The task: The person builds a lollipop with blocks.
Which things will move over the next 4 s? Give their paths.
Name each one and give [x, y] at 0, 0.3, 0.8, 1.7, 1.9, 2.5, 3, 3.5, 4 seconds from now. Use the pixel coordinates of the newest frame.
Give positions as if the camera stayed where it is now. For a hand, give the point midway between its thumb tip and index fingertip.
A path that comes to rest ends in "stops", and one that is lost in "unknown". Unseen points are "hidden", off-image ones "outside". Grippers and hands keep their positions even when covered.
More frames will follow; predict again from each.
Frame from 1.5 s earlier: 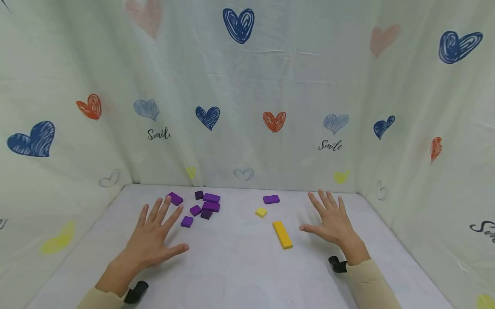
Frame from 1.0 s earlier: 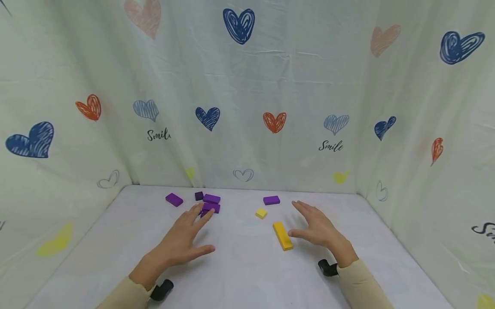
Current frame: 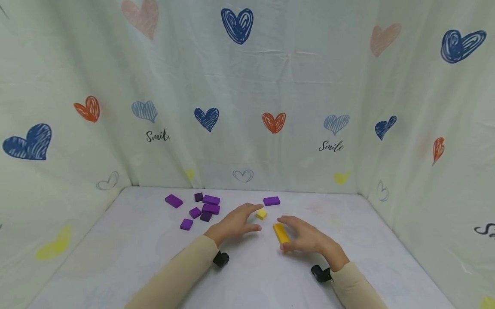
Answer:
long yellow block: [282, 237] [283, 238] [283, 236] [275, 239] [272, 240] [255, 242] [250, 241] stops
small yellow square block: [261, 214] [261, 214] [262, 213] [257, 215] [254, 217] [246, 222] stops
left hand: [260, 220] [265, 217] [264, 217] [257, 220] [253, 221] [244, 226] stops
right hand: [277, 236] [278, 239] [278, 240] [271, 243] [269, 245] [250, 247] [249, 244] stops

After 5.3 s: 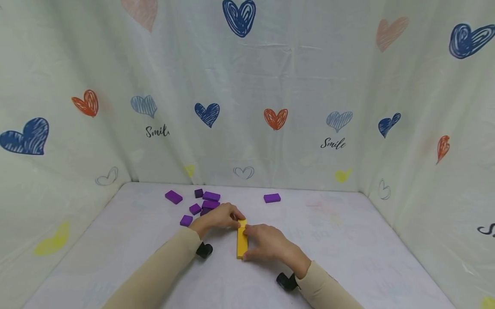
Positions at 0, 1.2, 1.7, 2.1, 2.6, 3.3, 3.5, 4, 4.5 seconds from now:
purple rectangular block: [210, 204] [210, 204] [210, 204] [210, 204] [210, 204] [213, 206] [213, 206] [217, 208] [227, 209]
left hand: [240, 226] [239, 225] [239, 225] [233, 221] [209, 213] [210, 207] [210, 207] [213, 208] [224, 210]

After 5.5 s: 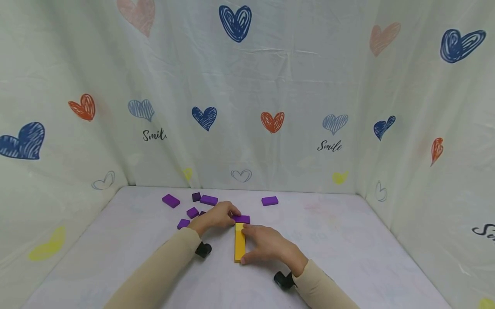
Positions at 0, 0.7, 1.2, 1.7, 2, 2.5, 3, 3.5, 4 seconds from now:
dark purple square block: [202, 213] [202, 213] [202, 213] [202, 213] [202, 213] [202, 213] [204, 216] [214, 214] [221, 214]
left hand: [235, 221] [235, 222] [234, 222] [234, 221] [225, 214] [203, 215] [202, 218] [212, 217] [218, 214]

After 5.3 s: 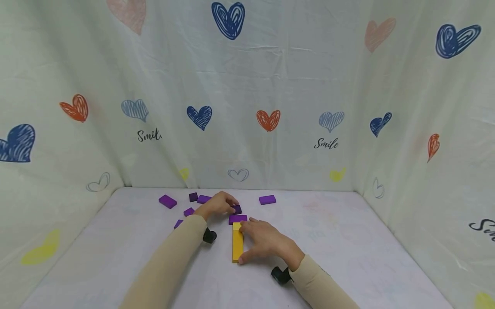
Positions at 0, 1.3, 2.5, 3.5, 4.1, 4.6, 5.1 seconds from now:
left hand: [234, 209] [239, 212] [238, 211] [195, 199] [190, 212] [186, 216] [191, 215]

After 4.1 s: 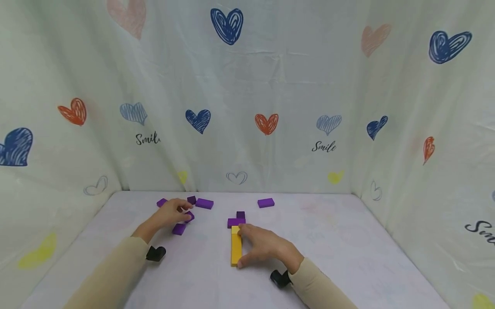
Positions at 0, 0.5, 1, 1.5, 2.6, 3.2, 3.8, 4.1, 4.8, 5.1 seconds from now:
purple square block: [189, 216] [188, 217] [193, 217] [206, 216] [224, 213] [231, 214] stops
left hand: [188, 215] [185, 219] [189, 218] [202, 217] [220, 214] [226, 214] [228, 216] [231, 213] [238, 215] [237, 215]

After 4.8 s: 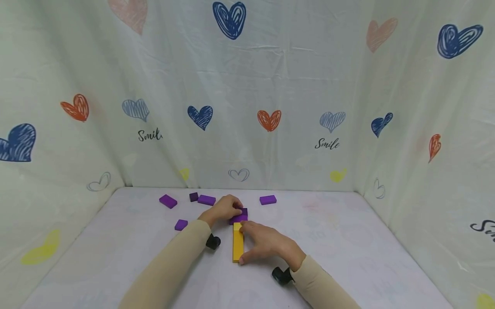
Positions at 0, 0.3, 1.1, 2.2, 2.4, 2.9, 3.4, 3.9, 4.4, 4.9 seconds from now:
left hand: [240, 212] [239, 212] [240, 212] [239, 212] [239, 212] [232, 207] [212, 215] [193, 224] [186, 230] [178, 227]

